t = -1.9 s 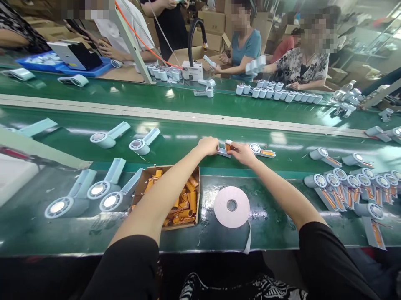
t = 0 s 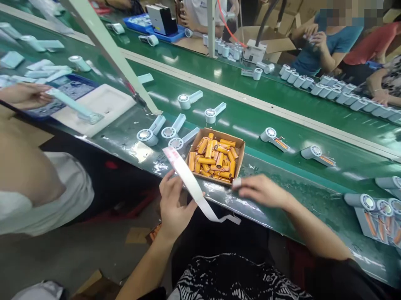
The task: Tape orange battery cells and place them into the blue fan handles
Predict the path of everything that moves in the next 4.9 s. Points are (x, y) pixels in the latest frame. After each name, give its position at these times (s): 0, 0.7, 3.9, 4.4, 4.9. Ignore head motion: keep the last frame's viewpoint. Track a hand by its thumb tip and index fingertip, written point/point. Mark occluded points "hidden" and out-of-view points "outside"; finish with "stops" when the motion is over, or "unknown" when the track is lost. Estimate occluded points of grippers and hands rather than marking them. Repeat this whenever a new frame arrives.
white tape roll: (184, 175) (209, 178) (264, 184) (275, 197) (162, 166)
light blue fan body: (214, 112) (214, 112) hidden (262, 131) (262, 131)
orange battery cell: hidden (251, 174) hidden (268, 138) (268, 138)
left hand: (198, 189)/(188, 176) (207, 192)/(216, 185) (253, 193)/(256, 180) (270, 215)/(268, 198) (184, 177)/(176, 162)
right hand: (236, 195)/(231, 194) (251, 180)/(246, 171) unknown

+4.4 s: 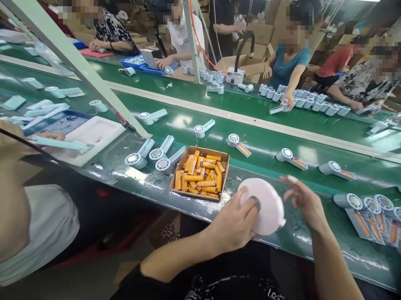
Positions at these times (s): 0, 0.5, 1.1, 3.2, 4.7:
white tape roll: (261, 206) (146, 186) (188, 186) (249, 202) (249, 202)
light blue fan body: (169, 161) (169, 161) (169, 161) (177, 151) (264, 155)
orange battery cell: hidden hidden (218, 179) (346, 207) (268, 159)
left hand: (258, 225)/(255, 208) (169, 195)/(159, 181) (182, 200)/(192, 192) (173, 159)/(175, 154) (256, 152)/(257, 150)

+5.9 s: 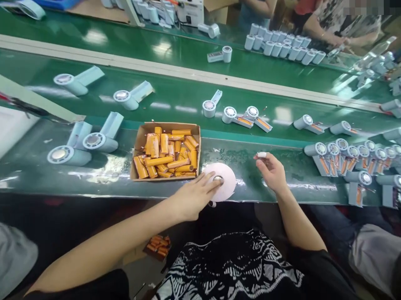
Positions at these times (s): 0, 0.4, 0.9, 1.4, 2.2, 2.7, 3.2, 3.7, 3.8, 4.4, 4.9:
white tape roll: (219, 181) (213, 190) (94, 193) (149, 194) (223, 168) (228, 166) (228, 166) (229, 168) (236, 175) (241, 180) (254, 184)
orange battery cell: hidden hidden hidden (201, 131) (259, 174) (248, 186) (251, 188) (262, 168) (265, 170) (265, 181) (289, 174)
left hand: (205, 203)/(221, 186) (212, 206)/(215, 193) (147, 194)/(119, 184) (166, 202)/(158, 192) (232, 188)/(233, 170) (245, 191)/(244, 195) (242, 197)/(245, 201) (214, 179)/(226, 174) (216, 184)/(231, 180) (222, 189)/(236, 188) (250, 199)/(253, 188)
right hand: (255, 162)/(254, 158) (244, 218)/(230, 189) (187, 167)/(189, 166) (203, 135)/(200, 128) (263, 174)/(258, 165) (262, 184)/(255, 183) (254, 197)/(246, 181) (259, 169)/(256, 159) (260, 171)/(257, 160) (259, 185)/(254, 176) (284, 172)/(291, 167)

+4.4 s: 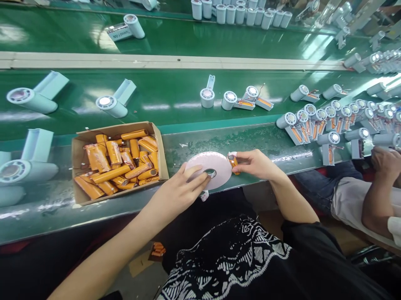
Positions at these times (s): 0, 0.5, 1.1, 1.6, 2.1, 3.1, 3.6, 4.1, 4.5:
white tape roll: (209, 171) (223, 171) (207, 162) (207, 162) (207, 162) (210, 163) (180, 164) (134, 179) (94, 193)
light blue fan body: (207, 92) (207, 92) (220, 81) (204, 100) (210, 102) (213, 104) (220, 103) stops
orange battery cell: (234, 165) (251, 152) (268, 124) (243, 100) (223, 97) (228, 103) (230, 107) stops
left hand: (193, 185)/(209, 179) (225, 186)/(226, 175) (228, 108)/(220, 93) (198, 114)/(203, 113) (208, 106)/(210, 108) (210, 170)/(211, 154) (174, 177)/(182, 172) unknown
right hand: (231, 170)/(227, 162) (251, 151)/(258, 143) (262, 128)/(268, 124) (245, 104)/(250, 102) (223, 104)/(226, 100) (224, 113)/(223, 112) (213, 177)/(210, 173) (143, 158)/(146, 155) (138, 138)/(141, 140)

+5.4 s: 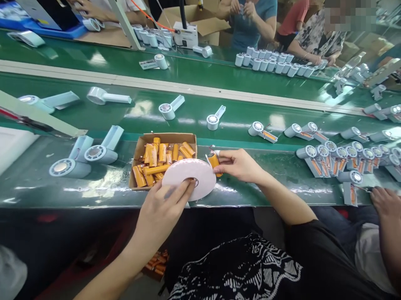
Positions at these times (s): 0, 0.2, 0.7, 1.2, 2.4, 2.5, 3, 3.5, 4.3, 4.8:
white tape roll: (189, 179) (207, 186) (231, 181) (230, 180) (230, 180) (230, 180) (199, 166) (116, 189) (153, 186) (188, 187)
light blue fan body: (215, 118) (215, 118) (215, 118) (228, 126) (231, 125) (235, 123) (270, 121) stops
orange battery cell: (216, 165) (240, 166) (301, 145) (274, 138) hidden hidden hidden hidden hidden hidden
orange battery cell: hidden hidden hidden hidden hidden hidden hidden hidden (147, 141) (214, 169)
left hand: (179, 194)/(201, 182) (202, 198)/(214, 184) (232, 175)/(235, 165) (221, 133)/(222, 132) (236, 158)/(236, 150) (222, 201)/(229, 183) (192, 179)/(203, 169) (140, 200)/(127, 187) (160, 204)/(158, 191) (176, 206)/(194, 190)
right hand: (213, 171)/(211, 162) (233, 167)/(238, 150) (300, 141)/(311, 128) (270, 141)/(275, 131) (235, 133)/(233, 134) (239, 134)/(236, 133) (237, 132)/(237, 130) (156, 186)/(168, 182) (148, 149)/(146, 143) (211, 179)/(211, 174)

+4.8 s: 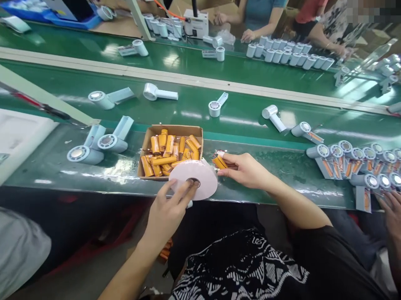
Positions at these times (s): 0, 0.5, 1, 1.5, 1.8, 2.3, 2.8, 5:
white tape roll: (193, 179) (206, 179) (223, 184) (236, 161) (245, 187) (231, 168) (231, 168) hidden
light blue fan body: (217, 105) (217, 105) (217, 105) (217, 105) (217, 105) (217, 105) (240, 117) (247, 116)
orange battery cell: (220, 163) (230, 167) (256, 166) (283, 151) (296, 142) (287, 158) (301, 134) (255, 123)
left hand: (180, 196)/(199, 183) (195, 192)/(216, 181) (223, 195)/(230, 186) (228, 171)/(241, 163) (233, 189)/(243, 186) (243, 136)/(239, 123) (235, 123)/(235, 120) unknown
right hand: (216, 172)/(216, 168) (229, 175)/(225, 159) (249, 172)/(261, 153) (272, 156)/(292, 151) (299, 141)/(318, 135) (281, 160)/(293, 152) (292, 135)/(306, 127) (167, 149)/(173, 142)

